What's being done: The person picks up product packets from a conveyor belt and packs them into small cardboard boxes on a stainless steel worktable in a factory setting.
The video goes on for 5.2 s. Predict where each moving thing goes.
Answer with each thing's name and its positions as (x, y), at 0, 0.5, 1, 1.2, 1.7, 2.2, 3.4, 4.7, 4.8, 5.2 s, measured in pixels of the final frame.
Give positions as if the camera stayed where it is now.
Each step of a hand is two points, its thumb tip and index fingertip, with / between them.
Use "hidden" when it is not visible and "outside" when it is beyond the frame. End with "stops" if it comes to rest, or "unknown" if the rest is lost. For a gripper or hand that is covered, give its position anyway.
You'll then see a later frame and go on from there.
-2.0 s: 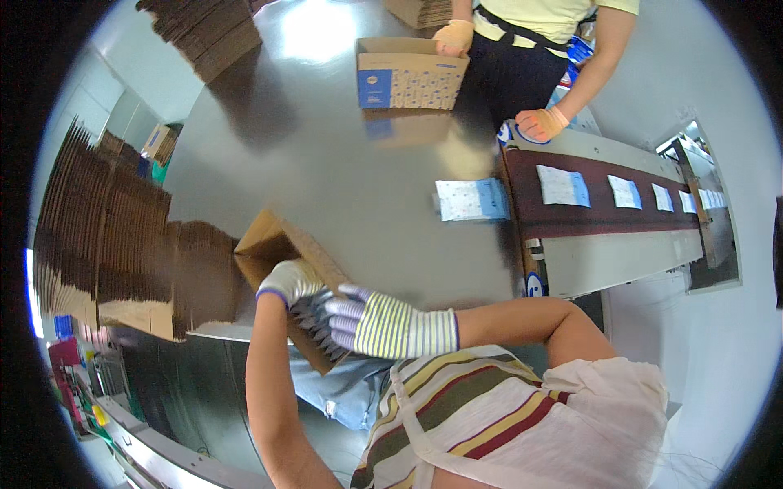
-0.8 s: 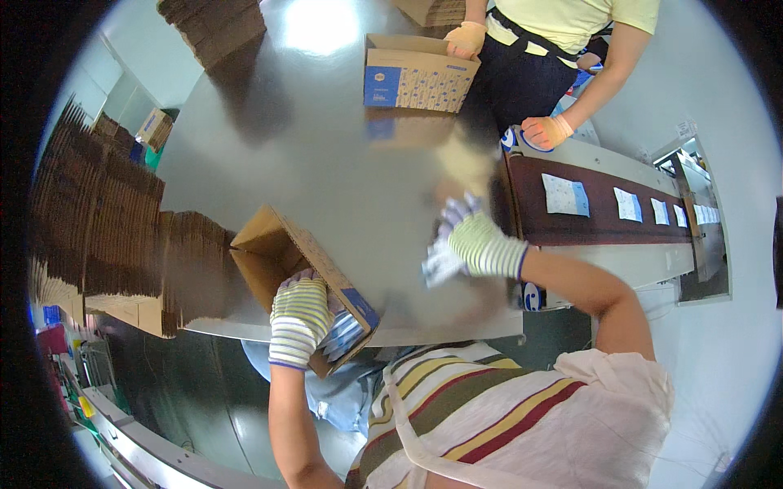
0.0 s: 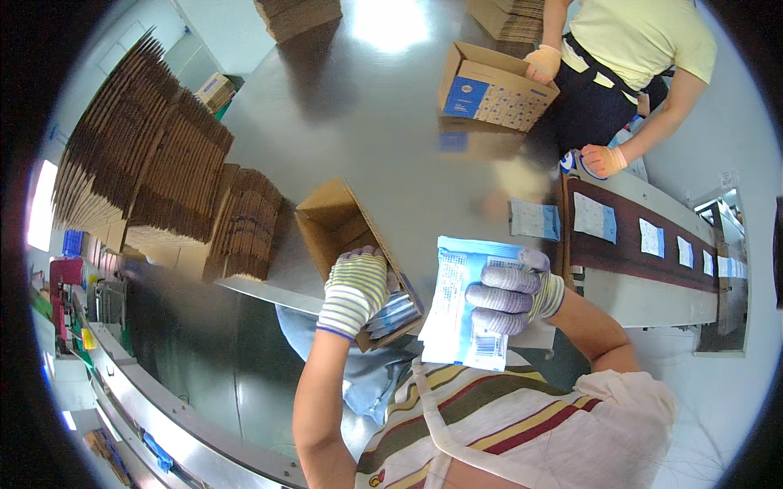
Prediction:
small cardboard box with blue label: (358, 263) (363, 257) (379, 254) (379, 256) (376, 234) outside outside hidden hidden hidden
small cardboard box with blue label: hidden hidden hidden hidden (78, 126) (78, 126) (124, 44) (434, 294) (420, 289) (421, 286)
bunch of blue and white packets: (475, 302) (447, 292) (326, 224) (325, 231) (366, 219) hidden hidden hidden hidden hidden
left hand: (391, 278)/(377, 259) (391, 279)/(380, 262) (404, 270)/(392, 262) (403, 269)/(392, 255) (408, 266)/(402, 253) (286, 233)/(285, 205) unknown
right hand: (475, 315)/(472, 314) (440, 278)/(423, 258) (366, 244)/(347, 195) (362, 246)/(337, 180) (391, 324)/(371, 311) (355, 185)/(353, 145) (386, 264)/(386, 243) (508, 235)/(514, 207) (498, 261)/(493, 219) (451, 260)/(453, 218)

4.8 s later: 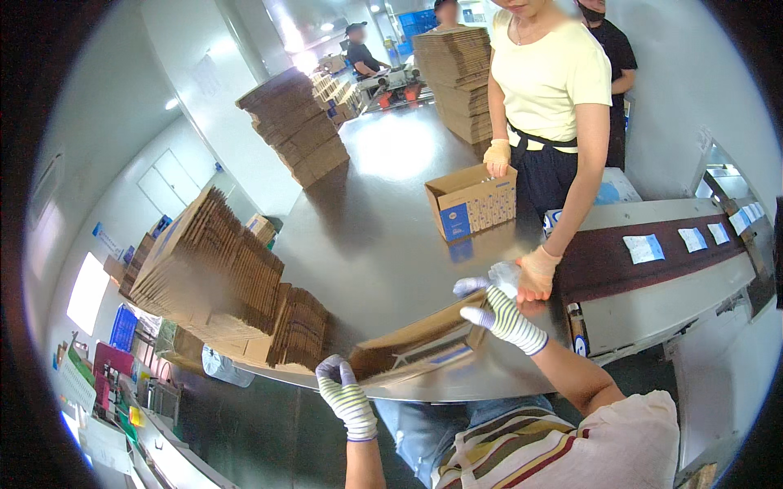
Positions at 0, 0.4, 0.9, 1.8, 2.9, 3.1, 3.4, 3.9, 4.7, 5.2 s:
small cardboard box with blue label: (416, 342) (429, 348) (438, 346) (419, 340) (412, 348) (399, 338) (395, 336) (388, 331) stops
left hand: (351, 366)/(343, 360) (401, 361)/(393, 368) (431, 346)/(420, 343) (427, 380)/(425, 364) (410, 413)/(400, 403) (417, 397)/(400, 392) (414, 390)/(401, 383) (413, 377)/(394, 380) stops
right hand: (463, 315)/(460, 291) (450, 328)/(451, 301) (463, 335)/(472, 301) (401, 356)/(400, 332) (413, 363)/(416, 351) (403, 342)/(398, 331) (399, 337)/(394, 330) (412, 345)/(404, 323) (430, 363)/(427, 346) (431, 364)/(427, 351)

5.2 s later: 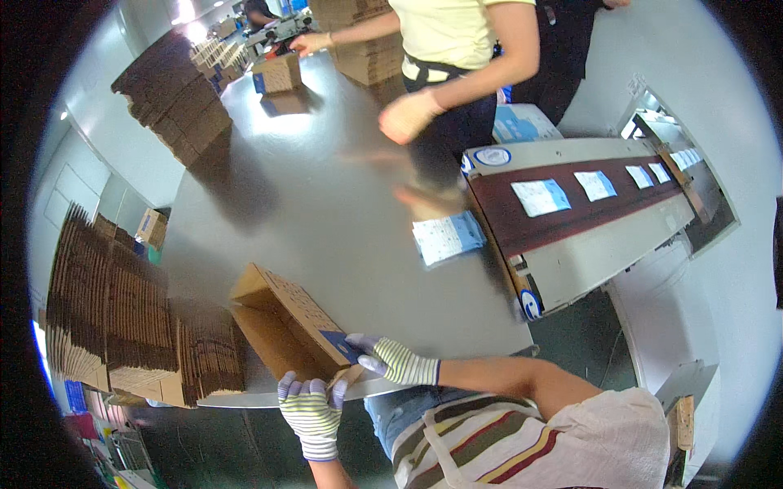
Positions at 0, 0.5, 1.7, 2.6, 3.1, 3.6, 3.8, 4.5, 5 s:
small cardboard box with blue label: (296, 330) (301, 335) (300, 319) (312, 327) (298, 331) (310, 327) (309, 327) (303, 326) (301, 328)
bunch of blue and white packets: (448, 237) (443, 240) (335, 295) (336, 358) hidden hidden hidden hidden hidden
bunch of blue and white packets: hidden hidden (445, 240) (445, 240) (445, 240) (445, 240) (445, 240) (444, 240) (359, 314)
left hand: (340, 381)/(322, 389) (338, 380)/(322, 390) (358, 367)/(341, 375) (324, 336)/(318, 330) (352, 363)/(340, 357) (346, 354)/(333, 354) (346, 355)/(333, 354) (348, 356)/(336, 349) (353, 354)/(339, 351)
right hand: (361, 359)/(351, 342) (437, 224)/(433, 211) (376, 309)/(349, 283) (363, 382)/(317, 325) (354, 393)/(316, 326) (435, 285)/(428, 255) (531, 185)/(526, 183) (460, 233)/(457, 219) (411, 315)/(391, 276)

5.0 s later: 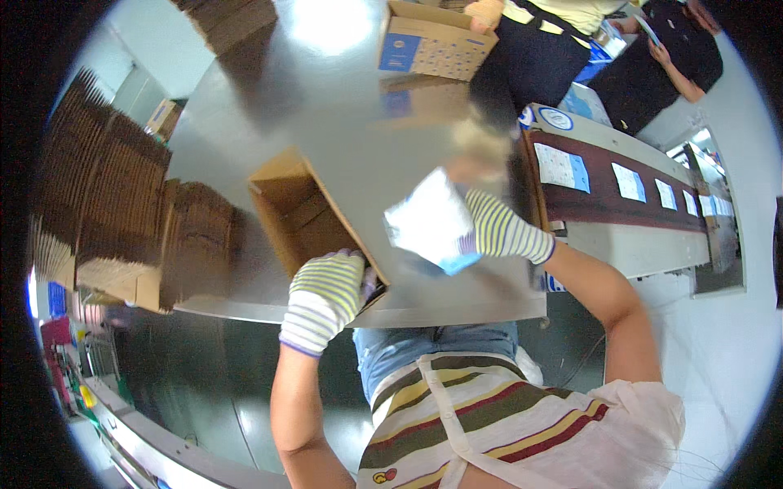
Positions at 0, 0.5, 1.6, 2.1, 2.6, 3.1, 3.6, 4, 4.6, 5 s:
small cardboard box with blue label: (318, 232) (302, 246) (381, 227) (358, 232) (345, 231) (345, 232) (324, 235) (315, 240) (309, 249) (315, 256)
bunch of blue and white packets: (433, 222) (274, 240) (357, 300) (365, 286) (358, 287) (364, 281) (358, 282) (351, 286) (348, 294) (343, 299)
bunch of blue and white packets: hidden (501, 179) (501, 179) (501, 179) (501, 179) (499, 180) (431, 168) (386, 245) (417, 205) (271, 195)
left hand: (371, 275)/(355, 269) (372, 273)/(360, 264) (339, 260)/(329, 243) (347, 254)/(335, 236) (344, 256)/(336, 234) (346, 251)/(336, 232) (346, 257)/(339, 233) (346, 255)/(339, 233) (351, 249)/(335, 235) (360, 246)/(340, 243)
right hand: (449, 247)/(437, 199) (317, 240)/(309, 204) (387, 313)/(371, 275) (462, 259)/(464, 240) (432, 263)/(433, 249) (503, 178)/(501, 159) (424, 178)/(430, 161) (401, 250)/(380, 203) (413, 225)/(396, 192) (294, 205)/(296, 157)

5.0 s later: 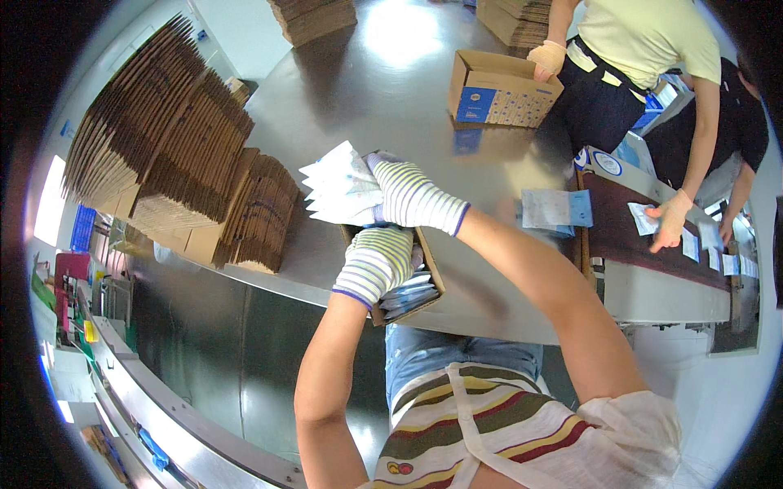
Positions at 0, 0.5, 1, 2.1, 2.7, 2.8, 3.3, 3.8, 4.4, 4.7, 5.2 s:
small cardboard box with blue label: (388, 247) (388, 240) (398, 118) outside stops
small cardboard box with blue label: hidden hidden hidden (95, 107) (434, 144) (444, 174) (440, 266) (436, 251) (398, 258) (397, 254) (404, 262)
bunch of blue and white packets: (345, 187) (374, 206) (396, 105) hidden hidden hidden hidden hidden hidden hidden hidden
left hand: (418, 250)/(398, 245) (412, 260)/(398, 248) (380, 224)/(384, 196) (125, 87)/(119, 84) (296, 297)/(299, 247) (325, 301)/(323, 270) (333, 261)/(316, 251) (358, 260)/(323, 234) (343, 263)/(333, 248) (351, 266)/(352, 268) (415, 297)/(409, 256)
right hand: (364, 201)/(371, 158) (382, 264)/(381, 203) (382, 158)/(369, 126) (417, 237)/(420, 212) (471, 172)/(471, 151) (520, 152)/(500, 141) (539, 195)/(528, 184) (515, 195)/(517, 178) (445, 239)/(453, 179) (427, 234)/(427, 183) (435, 238)/(428, 218)

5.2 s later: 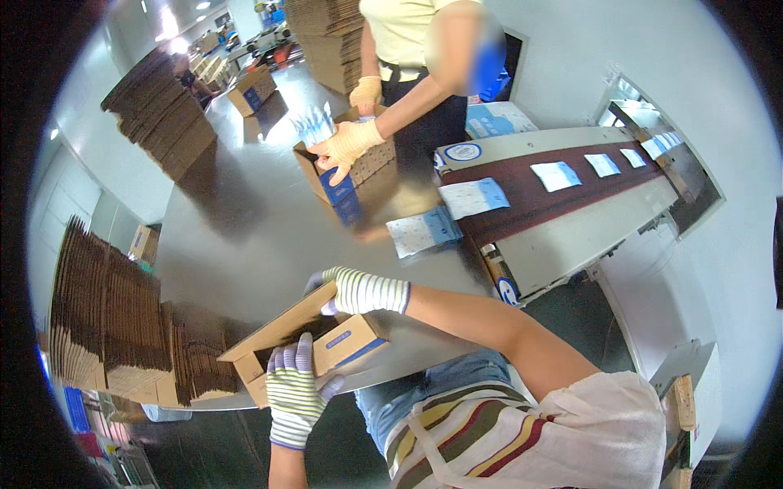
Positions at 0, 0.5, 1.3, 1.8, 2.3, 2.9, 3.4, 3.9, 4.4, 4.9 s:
small cardboard box with blue label: (306, 345) (268, 328) (302, 340) (311, 344) (293, 325) (300, 324) (302, 319) (297, 320) (288, 320) (283, 316)
bunch of blue and white packets: hidden hidden hidden (422, 230) (422, 230) (422, 230) (422, 230) (421, 228) (410, 299) (287, 297)
left hand: (329, 369)/(302, 339) (290, 376)/(264, 355) (261, 417)/(220, 382) (320, 426)/(298, 418) (341, 391)/(327, 385) (345, 384)/(327, 355) (345, 385)/(330, 348) (342, 389)/(331, 349) (329, 382)/(313, 340) (341, 376)/(334, 341)
right hand: (323, 312)/(311, 298) (289, 348)/(282, 281) (301, 374)/(275, 345) (329, 376)/(299, 359) (348, 368)/(331, 321) (358, 368)/(346, 338) (426, 210)/(422, 194) (433, 208)/(410, 200) (426, 315)/(412, 289) (311, 322)/(294, 294)

